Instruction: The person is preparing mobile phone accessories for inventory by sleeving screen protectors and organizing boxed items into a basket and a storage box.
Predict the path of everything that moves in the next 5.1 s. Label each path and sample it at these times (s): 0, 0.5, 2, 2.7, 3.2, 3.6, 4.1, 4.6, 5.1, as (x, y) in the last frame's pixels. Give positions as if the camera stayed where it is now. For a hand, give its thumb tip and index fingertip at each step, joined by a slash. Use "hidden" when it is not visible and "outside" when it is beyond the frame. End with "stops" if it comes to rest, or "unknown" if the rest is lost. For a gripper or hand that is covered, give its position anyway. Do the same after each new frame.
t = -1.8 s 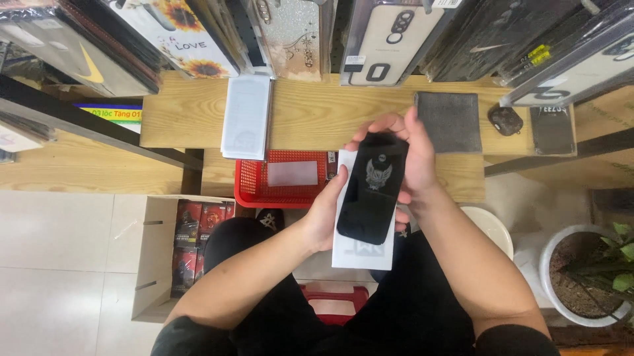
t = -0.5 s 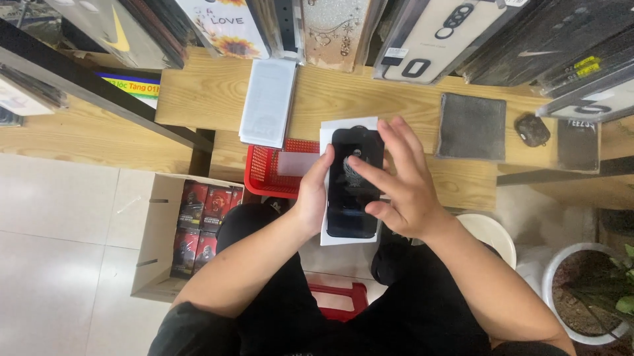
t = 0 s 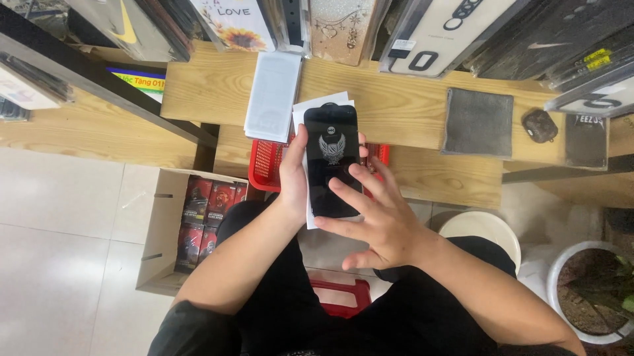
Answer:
black glass screen protector: (333, 160) (352, 176) (353, 184) (354, 183) (344, 173) (359, 190) (364, 198) (360, 181) (355, 180)
white paper sleeve: (317, 178) (340, 193) (341, 200) (341, 199) (330, 183) (349, 200) (353, 202) (347, 197) (341, 193)
left hand: (301, 121)/(357, 131) (331, 140)/(378, 150) (333, 135)/(383, 147) (333, 146)/(379, 165) (320, 127)/(372, 140) (340, 156)/(367, 157) (364, 159)/(383, 146) (341, 140)/(382, 148) (333, 135)/(363, 148)
right hand: (343, 272)/(314, 227) (365, 218)/(339, 179) (363, 220)/(339, 175) (379, 210)/(368, 145) (338, 251)/(314, 208) (362, 216)/(342, 168) (378, 195)/(369, 138) (387, 176)/(384, 119) (385, 186)/(382, 123)

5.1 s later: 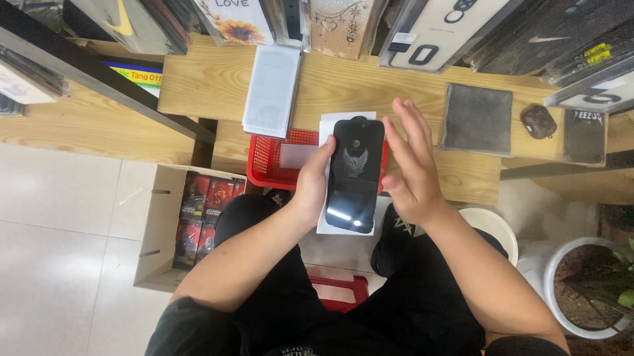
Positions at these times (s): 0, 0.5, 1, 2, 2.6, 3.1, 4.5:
black glass screen protector: (355, 175) (331, 152) (316, 140) (326, 147) (327, 147) (342, 158) (379, 184)
white paper sleeve: (341, 188) (319, 169) (310, 158) (315, 170) (315, 169) (321, 165) (367, 169)
left hand: (333, 130)/(362, 143) (305, 116)/(350, 120) (281, 108)/(327, 100) (284, 114)/(313, 92) (287, 116)/(316, 94) (322, 125)/(335, 106) (397, 198)/(375, 128)
right hand: (385, 181)/(382, 117) (371, 207)/(353, 150) (377, 250)/(347, 193) (367, 250)/(349, 197) (368, 251)/(352, 196) (362, 266)/(338, 216) (393, 169)/(389, 128)

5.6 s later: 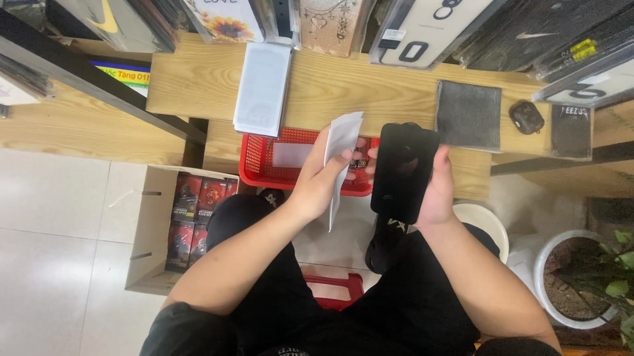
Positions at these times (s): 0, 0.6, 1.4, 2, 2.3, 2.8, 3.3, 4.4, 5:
black glass screen protector: (404, 173) (408, 172) (413, 171) (412, 175) (415, 173) (416, 170) (415, 170) (436, 153) (435, 146)
white paper sleeve: (339, 160) (338, 161) (336, 159) (339, 160) (342, 162) (343, 165) (346, 166) (352, 192) (355, 187)
left hand: (349, 151)/(349, 120) (348, 150)/(347, 121) (346, 145)/(340, 118) (349, 145)/(346, 119) (345, 142)/(351, 122) (343, 143)/(351, 126) (344, 142)/(354, 128) (361, 166)/(367, 151) (362, 160)/(366, 158)
right hand: (445, 148)/(385, 141) (456, 143)/(382, 142) (465, 141)/(382, 147) (462, 151)/(387, 149) (467, 142)/(385, 152) (466, 134)/(384, 148) (464, 136)/(384, 147) (489, 143)/(477, 103) (495, 132)/(470, 110)

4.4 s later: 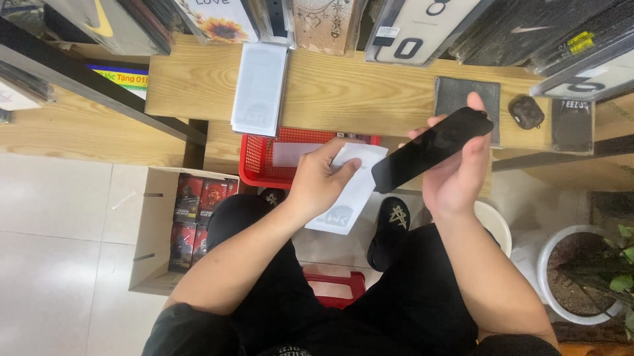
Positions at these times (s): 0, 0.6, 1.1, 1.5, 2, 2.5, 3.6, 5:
black glass screen protector: (432, 149) (431, 143) (423, 142) (421, 139) (420, 140) (408, 145) (367, 141) hidden
white paper sleeve: (349, 190) (351, 186) (356, 174) (356, 167) (353, 165) (351, 170) (350, 191) (361, 186)
left hand: (357, 164)/(363, 149) (358, 157)/(362, 155) (357, 160)/(362, 159) (358, 161)/(363, 159) (357, 162)/(363, 159) (367, 166)/(371, 159) (346, 149)/(362, 156) (373, 173)/(376, 160)
right hand: (484, 138)/(472, 98) (490, 127)/(466, 105) (477, 124)/(455, 111) (474, 121)/(456, 114) (471, 119)/(457, 116) (454, 125)/(456, 115) (368, 166)/(383, 132) (380, 163)/(383, 146)

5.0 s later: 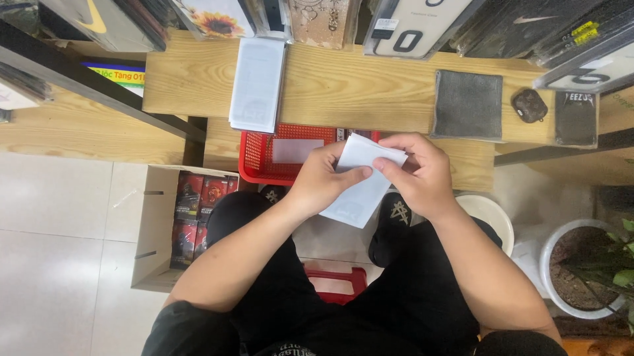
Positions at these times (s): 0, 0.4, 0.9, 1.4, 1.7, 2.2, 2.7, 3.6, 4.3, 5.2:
white paper sleeve: (362, 182) (363, 182) (356, 176) (335, 162) (357, 173) (366, 184) (365, 187) (333, 170) (391, 116) (284, 98)
left hand: (374, 169)/(377, 156) (377, 169)/(378, 156) (363, 145)/(365, 146) (291, 108)/(314, 112) (346, 138)/(347, 150) (369, 152)/(356, 167) (369, 158)/(360, 168) (317, 120)/(328, 133) (367, 175)/(365, 162) (275, 96)/(273, 87)
right hand: (381, 158)/(384, 142) (377, 160)/(378, 152) (362, 164)/(361, 151) (334, 205)/(338, 220) (356, 168)/(349, 189) (392, 146)/(385, 152) (405, 141)/(389, 156) (333, 195)/(328, 205) (381, 144)/(371, 155) (353, 176)/(349, 183)

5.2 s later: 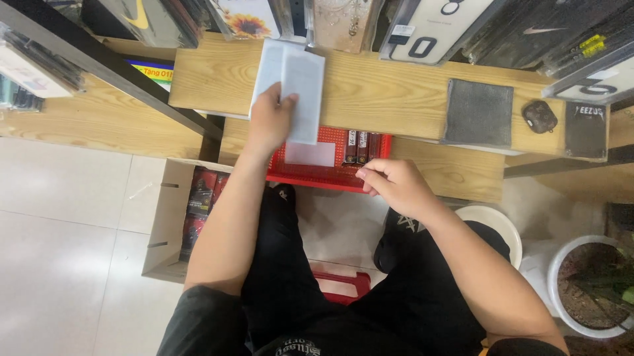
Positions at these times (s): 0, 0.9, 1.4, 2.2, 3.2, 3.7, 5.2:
white paper sleeve: (301, 98) (281, 81) (279, 78) hidden hidden hidden hidden
stack of white sleeved protectors: (271, 75) (281, 87) (278, 88) (383, 108) (379, 93) (374, 96) (346, 137)
left hand: (293, 95)/(291, 87) (300, 97)/(271, 64) (297, 98)/(270, 65) (378, 139)/(344, 81) (370, 108)/(361, 71) (363, 105)/(358, 85) (351, 145)/(368, 130)
right hand: (363, 173)/(358, 180) (357, 182)/(354, 175) (359, 154)/(355, 149) (361, 109)/(360, 108) (378, 107)/(386, 89) (379, 108)/(384, 91) (363, 168)/(352, 193)

